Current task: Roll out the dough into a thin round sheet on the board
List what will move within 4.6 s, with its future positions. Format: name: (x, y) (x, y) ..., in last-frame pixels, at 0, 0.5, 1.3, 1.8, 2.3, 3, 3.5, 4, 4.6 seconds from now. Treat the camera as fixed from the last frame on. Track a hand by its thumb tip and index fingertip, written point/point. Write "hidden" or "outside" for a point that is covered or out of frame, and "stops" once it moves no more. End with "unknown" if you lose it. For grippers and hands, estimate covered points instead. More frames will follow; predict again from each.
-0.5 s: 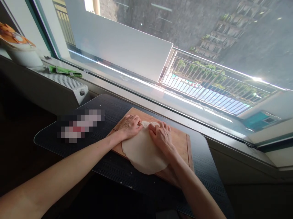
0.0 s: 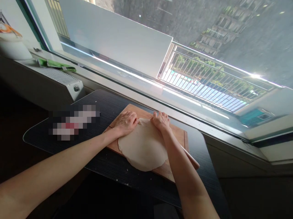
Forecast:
flat round dough sheet: (143, 146) (144, 147) (143, 147) (143, 147) (144, 146) (144, 146) (144, 144) (144, 143) (144, 140)
wooden rolling pin: (175, 143) (174, 144) hidden hidden (170, 137) (171, 137) (172, 137) (180, 138) (175, 141)
right hand: (154, 114)/(156, 114) (153, 115)/(154, 114) (153, 114)/(153, 114) (151, 114)/(151, 112) (154, 115)/(154, 114) (152, 114)/(153, 113) (159, 113)/(161, 114) (168, 133)/(170, 130) (165, 137)/(165, 136)

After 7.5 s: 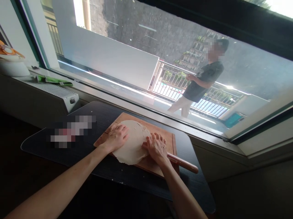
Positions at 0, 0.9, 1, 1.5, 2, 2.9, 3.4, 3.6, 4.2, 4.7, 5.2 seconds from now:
wooden rolling pin: (170, 158) (169, 158) (169, 152) (168, 155) (167, 155) (167, 150) (168, 153) (171, 153) (169, 150) (166, 153) (166, 153)
right hand: (149, 137)/(150, 134) (147, 137)/(147, 131) (149, 134)/(151, 129) (145, 137)/(148, 133) (146, 137)/(148, 134) (149, 129)/(150, 130) (142, 131)/(146, 135) (146, 134)/(147, 138) (141, 131)/(144, 127) (139, 136)/(141, 130) (138, 134)/(140, 128)

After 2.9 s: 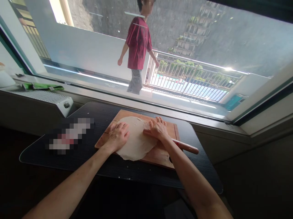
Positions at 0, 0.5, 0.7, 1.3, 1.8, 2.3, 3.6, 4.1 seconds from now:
right hand: (150, 123)/(150, 124) (143, 126)/(147, 130) (147, 129)/(148, 132) (141, 126)/(144, 122) (140, 131)/(141, 125) (139, 130)/(140, 123) (136, 127)/(138, 120) (140, 122)/(142, 117)

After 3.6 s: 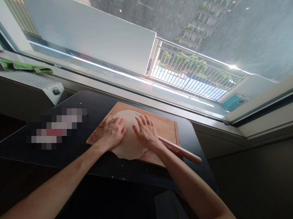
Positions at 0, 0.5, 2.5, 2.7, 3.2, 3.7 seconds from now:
flat round dough sheet: (129, 134) (131, 134) (133, 135) (133, 134) (139, 134) (138, 133)
wooden rolling pin: (168, 145) (169, 140) (185, 147) (185, 147) (186, 145) hidden
left hand: (125, 127)/(127, 121) (125, 127)/(126, 121) (156, 119)/(155, 115) (154, 118)/(153, 114) (156, 117)/(155, 113) (124, 123)/(121, 120)
right hand: (134, 122)/(136, 114) (139, 117)/(141, 111) (174, 138)/(172, 135) stops

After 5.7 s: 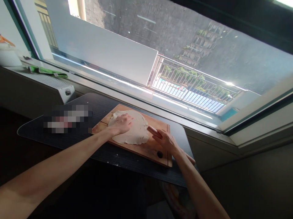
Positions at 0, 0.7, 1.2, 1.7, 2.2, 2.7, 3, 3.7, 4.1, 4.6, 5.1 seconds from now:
wooden rolling pin: (170, 144) (166, 148) (166, 146) (166, 146) (167, 142) (158, 137) (160, 136) (160, 133) stops
left hand: (132, 123)/(134, 120) (129, 136)/(130, 128) stops
right hand: (154, 137)/(155, 136) (144, 131)/(146, 126) (145, 127)/(148, 122) (146, 125)/(150, 119) (153, 129)/(154, 134) (143, 117)/(144, 114) (144, 118)/(146, 116) (147, 114)/(150, 112) (144, 117)/(146, 113) (148, 115)/(151, 112) (149, 113)/(151, 110)

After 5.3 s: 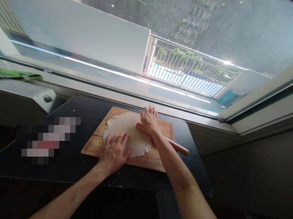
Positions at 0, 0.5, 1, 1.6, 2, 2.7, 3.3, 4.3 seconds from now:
flat round dough sheet: (127, 134) (128, 134) (128, 134) (127, 133) (128, 133) (128, 133) (126, 129) (129, 132)
wooden rolling pin: (162, 139) (163, 137) (162, 136) (162, 135) (162, 135) (164, 128) (156, 126) (162, 138)
left hand: (129, 146)/(130, 135) (130, 145)/(130, 135) (130, 145)/(130, 135) (129, 146)/(130, 135) (129, 145)/(130, 135) (112, 125)/(109, 124) (111, 113)/(111, 114) (111, 139)/(112, 143)
right hand: (142, 111)/(144, 107) (143, 110)/(144, 106) (142, 116)/(145, 113) (141, 119)/(145, 115) (141, 120)/(144, 115) (149, 121)/(152, 117) (142, 116)/(146, 114) (148, 127)/(151, 126)

